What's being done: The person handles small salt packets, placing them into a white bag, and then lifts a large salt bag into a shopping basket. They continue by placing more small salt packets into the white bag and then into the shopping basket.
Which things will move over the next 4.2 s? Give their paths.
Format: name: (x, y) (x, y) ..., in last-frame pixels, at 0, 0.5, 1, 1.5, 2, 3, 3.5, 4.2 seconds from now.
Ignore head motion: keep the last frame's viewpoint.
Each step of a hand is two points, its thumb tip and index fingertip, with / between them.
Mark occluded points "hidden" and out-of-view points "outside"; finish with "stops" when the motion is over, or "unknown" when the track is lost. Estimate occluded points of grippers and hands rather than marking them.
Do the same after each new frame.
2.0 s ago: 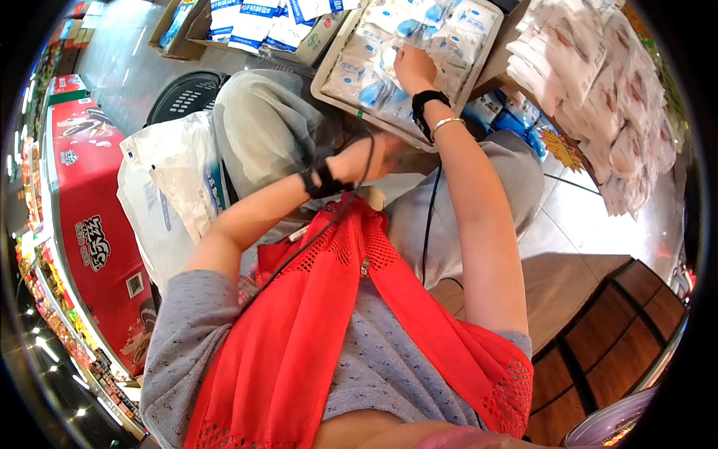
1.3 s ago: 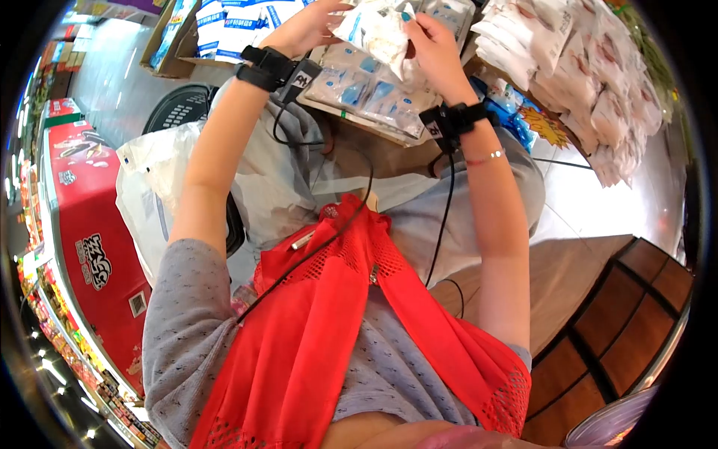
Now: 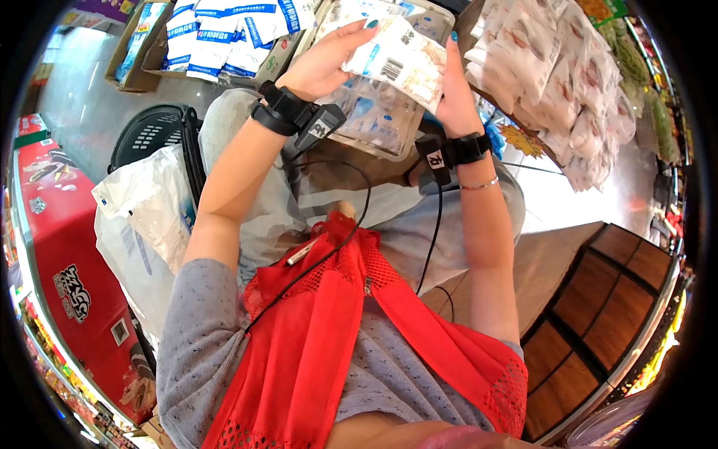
small white and blue salt packet: (401, 63) (418, 75) (409, 63) (374, 49) (396, 85) (394, 102) (382, 131) (339, 54)
left hand: (371, 31)/(385, 26) (387, 58)/(396, 60) (361, 42)/(369, 48) (334, 21)/(335, 19) (389, 111)/(398, 102) (390, 88)/(397, 96) (378, 122)/(384, 132) (326, 47)/(335, 52)
right hand: (448, 43)/(413, 41) (445, 44)/(434, 40) (453, 42)/(444, 46) (415, 60)/(403, 79) (414, 59)/(378, 69) (405, 84)/(396, 81) (397, 101)/(407, 114) (391, 77)/(397, 79)

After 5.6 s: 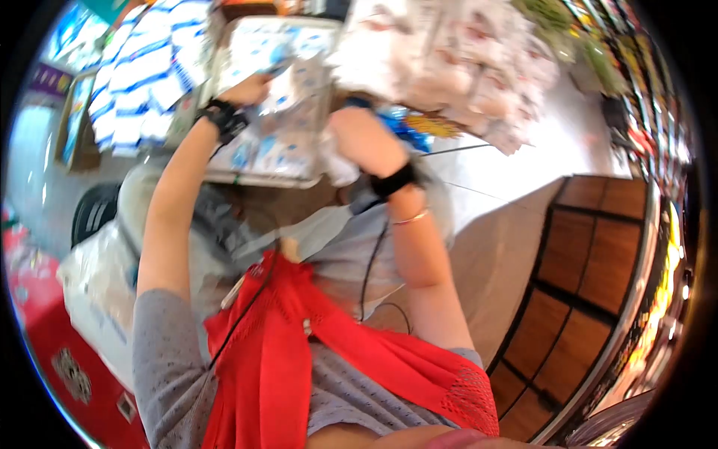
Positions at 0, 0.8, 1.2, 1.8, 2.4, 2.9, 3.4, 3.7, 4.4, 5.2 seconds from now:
small white and blue salt packet: (294, 85) (302, 100) (298, 107) (297, 109) (298, 93) (299, 78) stops
small white and blue salt packet: (339, 157) (326, 168) (320, 174) (309, 162) (299, 145) (229, 151) (236, 149) (221, 152) (211, 137) (194, 158)
left hand: (267, 91)/(274, 88) (302, 100)/(301, 93) (307, 134)/(314, 104) (303, 134)/(314, 109) (252, 149)/(275, 137) (200, 154)/(213, 141) (202, 159)/(216, 147) (186, 163)/(195, 152) (172, 159)/(172, 145) (160, 160)/(155, 153)
right hand: (340, 136)/(338, 134) (314, 143)/(315, 143) (313, 157)/(311, 157) (308, 150)/(309, 145) (300, 97)/(294, 97) (255, 117)/(257, 130) (263, 120)/(268, 131) (255, 126)/(262, 139) (268, 111)/(274, 115) (242, 145)/(238, 170)

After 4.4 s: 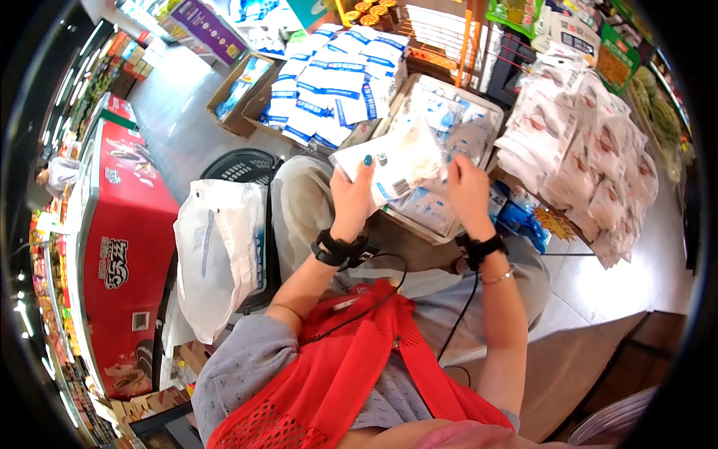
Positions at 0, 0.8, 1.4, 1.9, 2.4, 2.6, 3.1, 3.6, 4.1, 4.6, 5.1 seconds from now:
small white and blue salt packet: (395, 163) (368, 179) (425, 179) (429, 197) (413, 221) (409, 210) (405, 149) (416, 149) (426, 141) (419, 147) (419, 147)
small white and blue salt packet: (432, 110) (432, 110) (432, 110) (432, 110) (432, 110) (432, 110) (432, 110) (432, 110) (432, 110) (453, 112) (449, 112)
left hand: (370, 162)/(370, 153) (358, 158)/(353, 151) (420, 220)/(434, 204) (419, 181)/(420, 153) (409, 209)/(421, 216) (400, 197)/(413, 202) (405, 158)/(392, 162) (412, 163)/(413, 134) (427, 150)/(415, 121) (426, 105)/(417, 111) (427, 86)/(423, 89)
right hand: (452, 163)/(454, 168) (414, 181)/(399, 199) (471, 152)/(440, 143) (459, 170)/(450, 152) (425, 191)/(412, 198) (429, 187)/(425, 189) (468, 169)/(462, 168) (472, 166)/(466, 165) (459, 170)/(453, 170) (425, 170)/(422, 178) (400, 192)/(400, 203)

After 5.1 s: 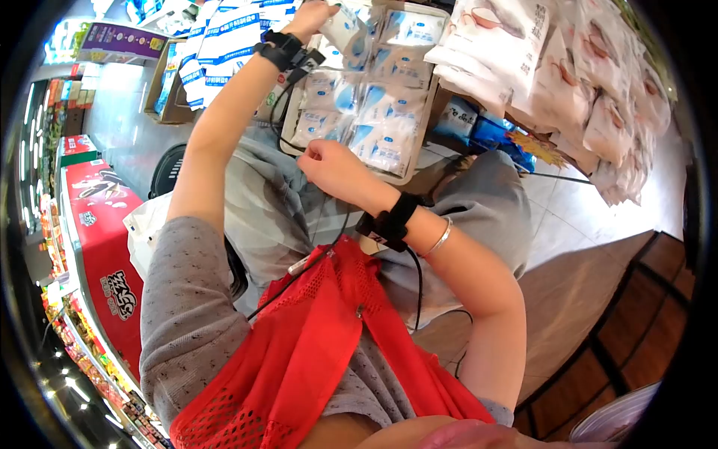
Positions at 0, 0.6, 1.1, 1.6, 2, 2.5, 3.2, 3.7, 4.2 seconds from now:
small white and blue salt packet: (350, 34) (277, 157) (334, 142) (347, 42) (346, 57) (348, 53) (322, 63) hidden hidden
large white refined salt sack: (149, 230) (149, 230) (149, 230) (149, 230) (149, 230) (149, 230) (149, 230) (149, 230) (200, 269)
left hand: (333, 9)/(332, 14) (270, 119)/(276, 103) (327, 126)/(338, 129) (343, 41)/(342, 34) (365, 81)/(347, 65) (376, 66)/(351, 37) (301, 70)/(306, 56) (132, 297)/(123, 291) (228, 309)/(222, 305)
right hand: (303, 161)/(311, 171) (285, 168)/(283, 152) (347, 122)/(326, 135) (332, 131)/(327, 143) (333, 129)/(318, 151) (339, 130)/(328, 146) (283, 119)/(286, 126) (249, 151)/(254, 153) (200, 195)/(209, 198)

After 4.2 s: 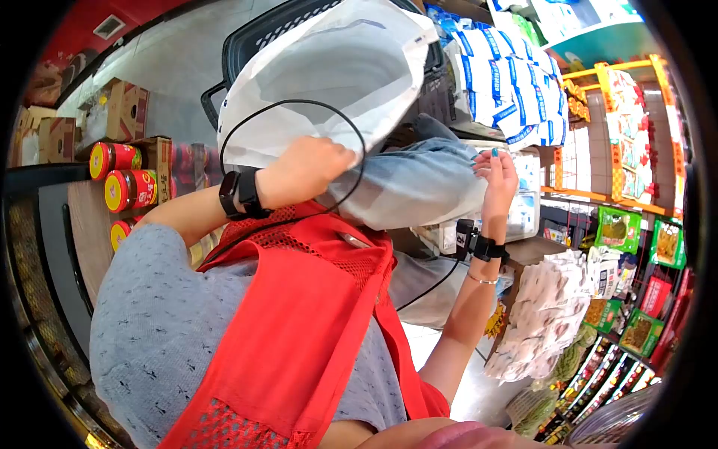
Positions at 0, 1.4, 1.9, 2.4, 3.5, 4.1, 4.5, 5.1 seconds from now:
large white refined salt sack: (325, 90) hidden hidden hidden (511, 138) (498, 127) (505, 130) (491, 125)

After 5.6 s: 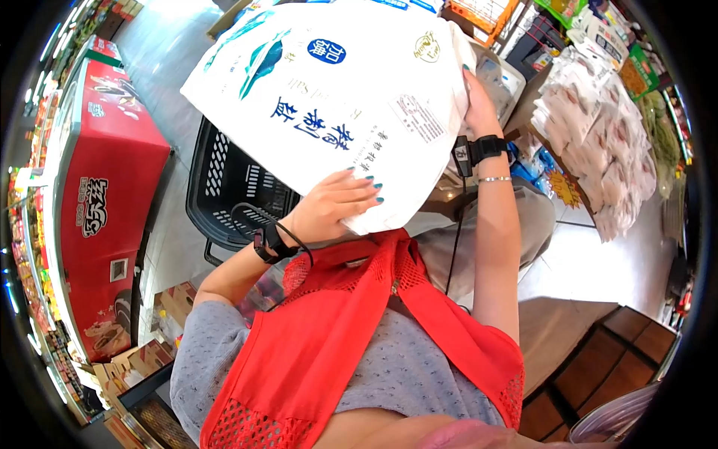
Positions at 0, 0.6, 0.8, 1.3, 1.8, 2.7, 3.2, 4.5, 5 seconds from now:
large white refined salt sack: (331, 107) (344, 110) (343, 123) (372, 135) (382, 137) (375, 133) (371, 134) (393, 148) (390, 157)
left hand: (353, 215)/(376, 200) (197, 51)/(198, 50) (200, 41)/(201, 48) (240, 57)/(255, 57) (242, 52)/(254, 57) (225, 43)/(219, 42) (330, 225)/(374, 167) (193, 116)/(205, 92) (240, 159)/(233, 127)
right hand: (466, 70)/(454, 68) (476, 73)/(469, 68) (482, 70)/(477, 68) (494, 86)/(486, 86) (506, 92)/(499, 91) (541, 96)/(542, 101) (539, 99)/(538, 107) (544, 196)/(545, 167) (529, 195)/(521, 166)

